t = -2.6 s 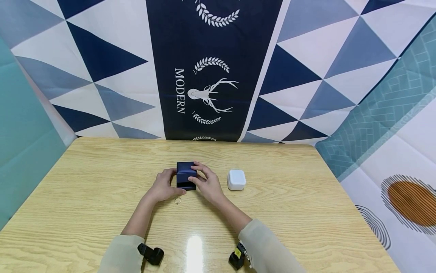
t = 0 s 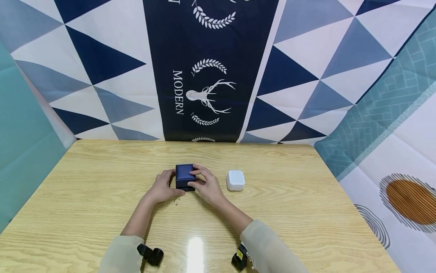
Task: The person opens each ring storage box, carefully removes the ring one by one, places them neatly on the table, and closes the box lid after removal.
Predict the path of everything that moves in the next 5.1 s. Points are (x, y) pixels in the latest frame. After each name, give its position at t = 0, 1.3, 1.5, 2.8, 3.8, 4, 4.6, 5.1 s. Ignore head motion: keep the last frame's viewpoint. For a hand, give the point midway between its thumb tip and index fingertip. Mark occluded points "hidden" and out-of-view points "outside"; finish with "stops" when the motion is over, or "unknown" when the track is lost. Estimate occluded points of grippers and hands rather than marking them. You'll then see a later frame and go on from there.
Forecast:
left hand: (187, 181) (187, 181) (188, 181) (188, 181) (185, 175) (187, 176) (208, 180) (225, 186)
right hand: (196, 179) (197, 177) (199, 175) (198, 177) (214, 173) (222, 171) (247, 172) (252, 177)

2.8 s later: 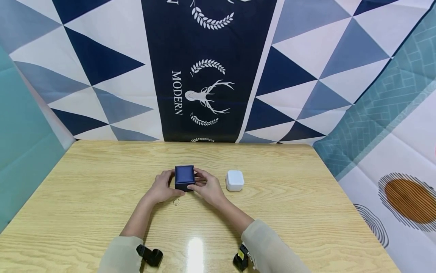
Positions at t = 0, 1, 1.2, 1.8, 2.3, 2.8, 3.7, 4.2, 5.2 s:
left hand: (187, 182) (185, 176) (187, 176) (207, 180) (224, 186) (231, 185) (235, 185) (235, 183) (239, 181)
right hand: (198, 177) (213, 173) (222, 171) (247, 172) (251, 177) (250, 180) stops

